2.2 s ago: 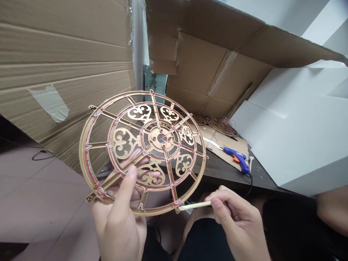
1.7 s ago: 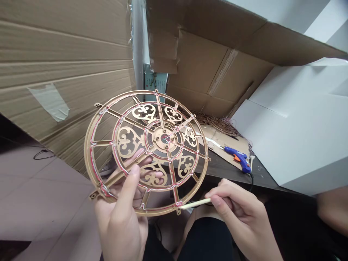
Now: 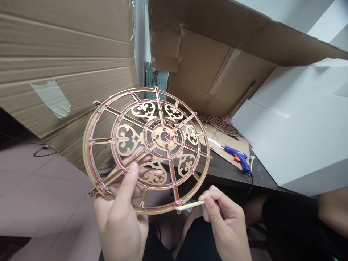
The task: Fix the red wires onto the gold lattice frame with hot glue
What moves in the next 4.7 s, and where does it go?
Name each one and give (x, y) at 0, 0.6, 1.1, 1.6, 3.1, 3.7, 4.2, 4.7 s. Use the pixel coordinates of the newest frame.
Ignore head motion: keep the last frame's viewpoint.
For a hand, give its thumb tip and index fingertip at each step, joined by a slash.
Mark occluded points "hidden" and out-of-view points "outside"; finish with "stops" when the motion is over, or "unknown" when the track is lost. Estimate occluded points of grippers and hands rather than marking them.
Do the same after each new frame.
round gold lattice frame with red wires: (158, 142) (158, 142) (158, 142) (157, 142) (173, 143) (179, 146) (184, 149) (185, 151)
thin pale wooden stick: (196, 204) (199, 203) (194, 204) (204, 211) (214, 179) (222, 196) (221, 201) (224, 189)
left hand: (141, 162)/(118, 150) (139, 161)/(119, 147) (139, 162)/(119, 150) (138, 163)/(123, 150) (151, 161)/(142, 159) (163, 166)/(146, 152) (165, 167)/(145, 151) (163, 165)/(142, 151)
right hand: (205, 197)/(201, 209) (210, 197)/(205, 205) (203, 199)/(199, 206) (214, 205)/(207, 209) (235, 181)/(221, 185) (234, 189)/(235, 212) (232, 192)/(232, 213) (236, 190)/(229, 197)

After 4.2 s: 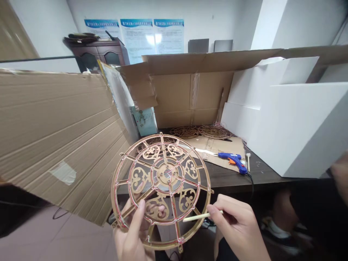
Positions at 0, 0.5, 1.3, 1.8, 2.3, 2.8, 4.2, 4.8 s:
thin pale wooden stick: (202, 216) (202, 204) (199, 207) (202, 202) (206, 200) (201, 212) (189, 220) (201, 226)
left hand: (149, 201)/(135, 190) (147, 200)/(134, 191) (147, 197)/(143, 202) (142, 199)/(131, 191) stops
right hand: (207, 206)/(215, 225) (211, 203)/(209, 211) (207, 204)/(205, 212) (209, 199)/(207, 206) (215, 199)/(213, 206) (208, 205)/(209, 217) (199, 209)/(200, 225) (213, 204)/(214, 233)

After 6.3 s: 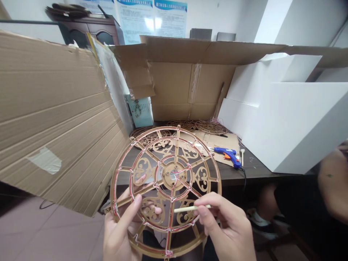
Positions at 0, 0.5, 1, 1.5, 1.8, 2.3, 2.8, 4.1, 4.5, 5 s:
thin pale wooden stick: (192, 208) (193, 212) (195, 218) (204, 207) (205, 201) (208, 205) (189, 220) (170, 250) (170, 249) (166, 249)
right hand: (198, 207)/(193, 209) (201, 210)/(199, 213) (186, 219)/(184, 221) (198, 203)/(195, 214) (202, 196)/(197, 207) (201, 204)/(187, 223) (181, 218)/(175, 226) (168, 251)/(155, 258) (163, 255)/(153, 254) (161, 260)/(147, 253)

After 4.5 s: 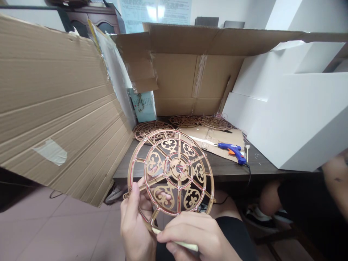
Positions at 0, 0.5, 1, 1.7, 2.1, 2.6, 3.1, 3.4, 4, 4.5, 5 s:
round gold lattice frame with red wires: (176, 173) (178, 174) (178, 174) (179, 176) (178, 175) (180, 176) (184, 175) stops
thin pale wooden stick: (175, 240) (171, 240) (177, 242) (191, 234) (183, 227) (179, 234) (178, 232) (180, 227) stops
left hand: (138, 180)/(149, 179) (141, 179)/(149, 175) (141, 180)/(149, 176) (146, 179)/(152, 176) (149, 182)/(152, 178) (147, 183)/(152, 177) (151, 181)/(157, 175) (151, 181)/(155, 175) (151, 179)/(156, 173) stops
right hand: (168, 246)/(158, 244) (166, 250)/(153, 243) (169, 248)/(160, 246) (184, 226)/(170, 231) (178, 224)/(167, 227) (175, 226)/(167, 233) (178, 225)/(171, 235) (178, 223)/(171, 231) (177, 226)/(167, 229) (178, 220)/(170, 226) (176, 224)/(167, 227)

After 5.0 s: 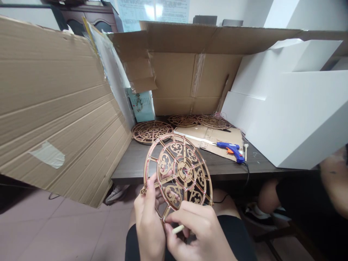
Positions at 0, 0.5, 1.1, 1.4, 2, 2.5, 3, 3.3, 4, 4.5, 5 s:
round gold lattice frame with red wires: (183, 174) (184, 174) (182, 176) (183, 176) (189, 182) (187, 181) (179, 176) (183, 179) (187, 186) (195, 192) (194, 193)
thin pale wooden stick: (182, 228) (183, 228) (188, 227) (185, 237) (177, 257) (172, 235) (235, 180) (244, 179) (237, 175) (238, 172) (240, 174)
left hand: (149, 179)/(155, 174) (152, 179)/(157, 174) (150, 179)/(155, 173) (150, 181)/(156, 174) (157, 182)/(160, 175) (151, 181)/(157, 177) (133, 185)/(143, 176) (133, 186)/(144, 179) (146, 184)/(143, 174) (151, 186)/(144, 176) (156, 186)/(145, 176)
right hand: (175, 225)/(166, 229) (179, 220)/(172, 227) (179, 218)/(171, 223) (175, 222)/(169, 229) (177, 229)/(176, 247) (177, 222)/(171, 231) (220, 175)/(217, 185) (222, 170)/(223, 168) (229, 169)/(220, 175) (230, 171)/(226, 179) (232, 172)/(227, 179)

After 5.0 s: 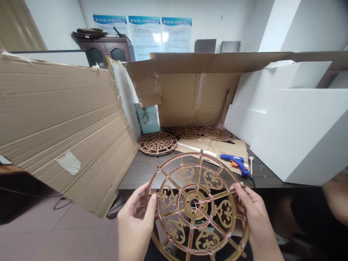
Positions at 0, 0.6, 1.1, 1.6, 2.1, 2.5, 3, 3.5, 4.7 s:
round gold lattice frame with red wires: (196, 204) (196, 208) (199, 212) (201, 211) (205, 214) (203, 211) (205, 210) (206, 208) (206, 206)
thin pale wooden stick: (242, 186) (246, 194) (250, 194) (254, 192) (260, 194) (264, 198) (271, 201) (278, 206) (275, 205)
left hand: (159, 195)/(150, 185) (161, 200)/(158, 188) (162, 202)/(159, 182) (163, 203)/(159, 178) (161, 215)/(154, 179) (164, 209)/(157, 176) (166, 205)/(158, 179) (166, 205)/(160, 182) (166, 202)/(160, 180)
right hand: (232, 184)/(230, 192) (233, 189)/(234, 203) (235, 188)/(238, 203) (237, 186)/(242, 204) (240, 188)/(243, 199) (244, 188)/(246, 201) (248, 189)/(248, 196) (251, 193)/(253, 201) (250, 190)/(251, 196)

